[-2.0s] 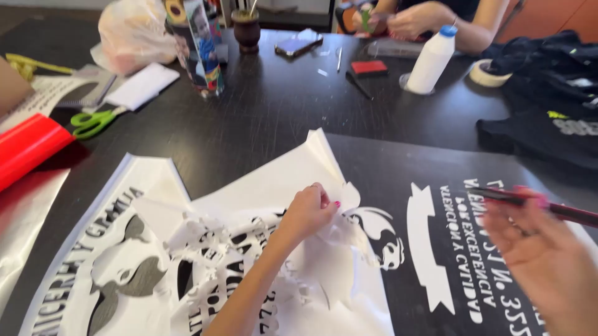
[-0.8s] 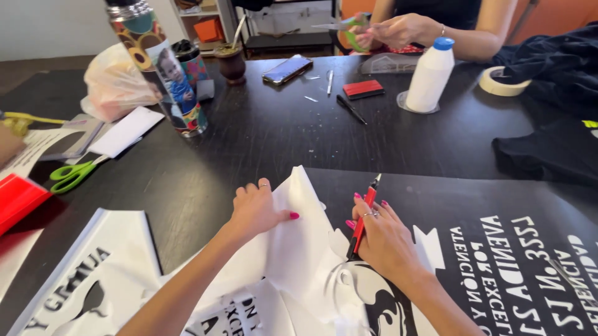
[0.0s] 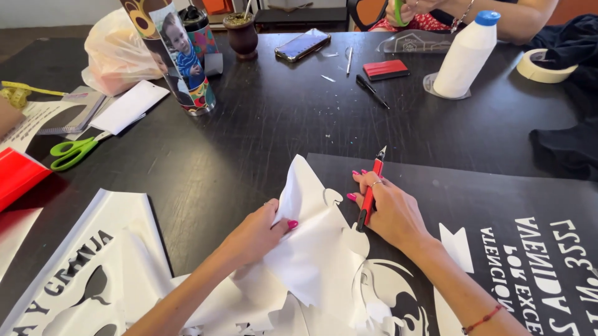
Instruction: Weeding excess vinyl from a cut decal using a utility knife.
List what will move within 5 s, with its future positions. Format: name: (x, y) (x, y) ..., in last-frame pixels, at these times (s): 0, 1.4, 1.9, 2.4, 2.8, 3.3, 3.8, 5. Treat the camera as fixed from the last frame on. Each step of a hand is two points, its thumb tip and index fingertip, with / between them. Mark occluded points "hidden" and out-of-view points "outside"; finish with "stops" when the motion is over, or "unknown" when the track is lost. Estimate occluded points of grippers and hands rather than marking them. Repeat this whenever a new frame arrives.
white excess vinyl sheet: (285, 261) (287, 264) (287, 262) (287, 259) (287, 260) (286, 261) (293, 264) (297, 265)
left hand: (288, 226)/(280, 220) (325, 191)/(319, 190) (315, 196)/(321, 193) (326, 193)/(328, 193) (326, 201)/(325, 196) (326, 197)/(323, 196) (334, 190)/(327, 193) (338, 194)/(333, 192)
right hand: (354, 197)/(367, 195) (352, 201)/(361, 195) (358, 211)/(356, 192) (362, 215)/(356, 191) (362, 217)/(354, 190) (358, 212)/(355, 193) stops

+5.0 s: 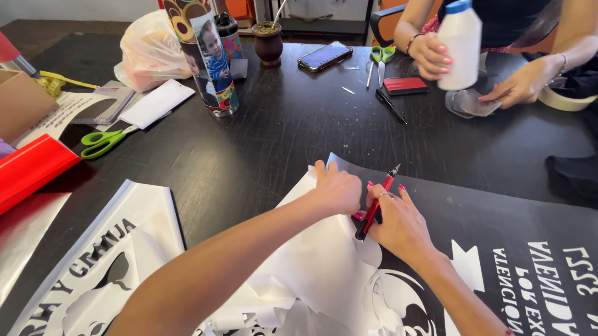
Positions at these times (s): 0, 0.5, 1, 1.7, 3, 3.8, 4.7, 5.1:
red utility knife: (377, 203) (376, 205) (376, 206) (376, 206) (368, 184) stops
white excess vinyl sheet: (308, 269) (301, 268) (304, 267) (305, 271) (297, 269) (296, 288) (294, 303) (298, 309)
left hand: (354, 203)/(348, 200) (339, 197)/(343, 199) (329, 210)/(330, 211) (318, 212)/(322, 216) (302, 213)/(295, 218) (295, 246)/(299, 250) (286, 270)/(292, 272) (285, 282)/(290, 281)
right hand: (371, 226)/(370, 205) (370, 225)/(371, 209) (364, 222)/(368, 211) (361, 218)/(368, 207) (351, 192)/(360, 188) (359, 192)/(363, 190) (355, 191)/(364, 191) (358, 195)/(363, 193)

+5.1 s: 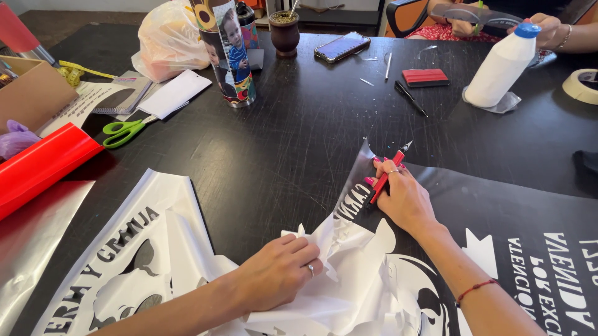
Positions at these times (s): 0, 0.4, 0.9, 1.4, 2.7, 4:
red utility knife: (387, 175) (387, 175) (387, 177) (387, 174) (365, 273) (379, 235)
white excess vinyl sheet: (318, 294) (325, 297) (321, 303) (308, 305) (297, 299) (311, 311)
clear carrier sheet with white decal: (489, 262) (487, 262) (488, 262) (485, 263) (484, 268) (493, 276)
left hand: (305, 268)/(309, 268) (305, 288)/(306, 287) (295, 297)/(298, 298) (331, 241)/(313, 243) (325, 232)/(331, 226) (343, 243)/(344, 244)
right hand: (376, 185)/(382, 183) (377, 184)/(380, 182) (375, 183)/(377, 177) (373, 179)/(380, 171) (347, 278)/(346, 262) (388, 248)/(370, 237)

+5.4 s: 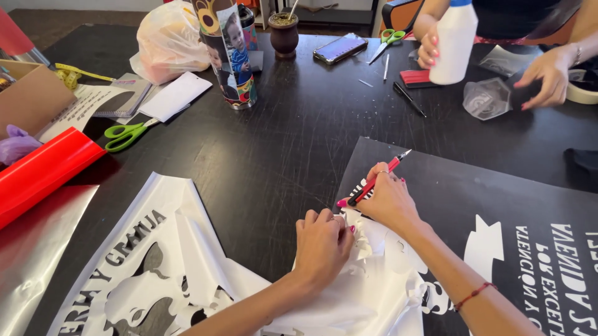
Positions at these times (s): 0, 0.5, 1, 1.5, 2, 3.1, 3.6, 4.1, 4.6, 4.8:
white excess vinyl sheet: (341, 294) (344, 291) (331, 282) (333, 277) (342, 284) (339, 288) (335, 289) (341, 289) (341, 293) (345, 295)
left hand: (348, 229)/(343, 240) (352, 220)/(341, 235) (335, 213)/(336, 208) (340, 216)/(342, 209) (332, 235)/(342, 231) (327, 251)/(346, 250) (333, 227)/(340, 226) (329, 250)/(335, 246) (334, 258)/(337, 260) (340, 266)/(338, 269)
right hand: (346, 205)/(371, 184) (348, 204)/(369, 187) (357, 205)/(366, 182) (358, 205)/(367, 183) (382, 193)/(373, 182) (365, 207)/(372, 184) stops

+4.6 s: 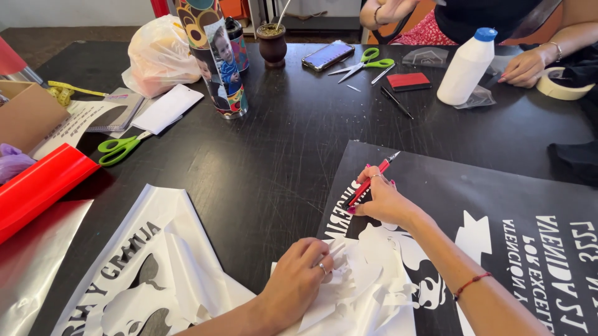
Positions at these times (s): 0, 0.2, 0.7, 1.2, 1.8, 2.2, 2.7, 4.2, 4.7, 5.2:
red utility knife: (370, 182) (370, 180) (371, 180) (369, 181) (371, 180) (370, 180) (369, 178) (392, 232) (387, 228) (383, 228)
white excess vinyl sheet: (332, 299) (335, 301) (332, 299) (336, 307) (337, 313) (341, 310) (337, 308) outside (350, 333) outside
clear carrier sheet with white decal: (479, 243) (479, 242) (480, 243) (478, 243) (479, 242) (480, 241) (478, 242) (508, 284) (502, 273) (498, 269)
left hand: (324, 264)/(326, 266) (330, 271)/(328, 275) (301, 263)/(330, 243) (328, 274)/(333, 275) (333, 304)/(323, 306) (335, 326)/(330, 312) (336, 321)/(332, 321) (339, 298)/(358, 257) (343, 279)/(351, 272) (349, 295)/(351, 294)
right hand: (351, 211)/(360, 187) (354, 210)/(361, 187) (354, 211)/(361, 187) (353, 211)/(360, 188) (354, 211)/(361, 188) (356, 210)/(360, 186) (353, 209)/(359, 183) (397, 247)/(380, 231) (359, 246)/(376, 234) (376, 246)/(375, 233)

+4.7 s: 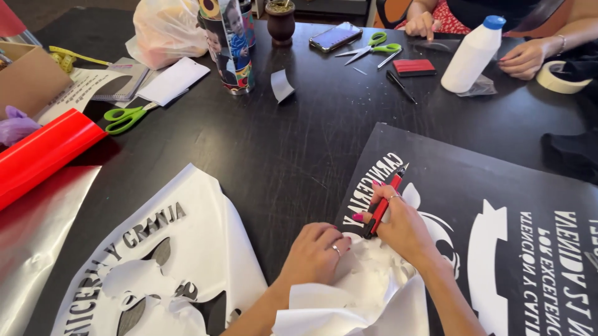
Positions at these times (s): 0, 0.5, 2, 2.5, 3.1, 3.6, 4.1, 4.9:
white excess vinyl sheet: (346, 294) (351, 299) (331, 296) (330, 296) (340, 307) (335, 298) (349, 306) (356, 317)
left hand: (341, 247)/(348, 241) (346, 259)/(348, 259) (333, 240)/(337, 237) (333, 242)/(331, 240) (342, 257)/(353, 242) (326, 247)/(341, 241) (339, 268)/(365, 249) (353, 332)/(356, 317)
right hand: (358, 217)/(374, 207) (373, 218)/(373, 206) (356, 219)/(362, 204) (364, 208)/(366, 197) (378, 217)/(364, 209) (381, 213)/(369, 207) (383, 213)/(366, 208) (386, 216)/(365, 208)

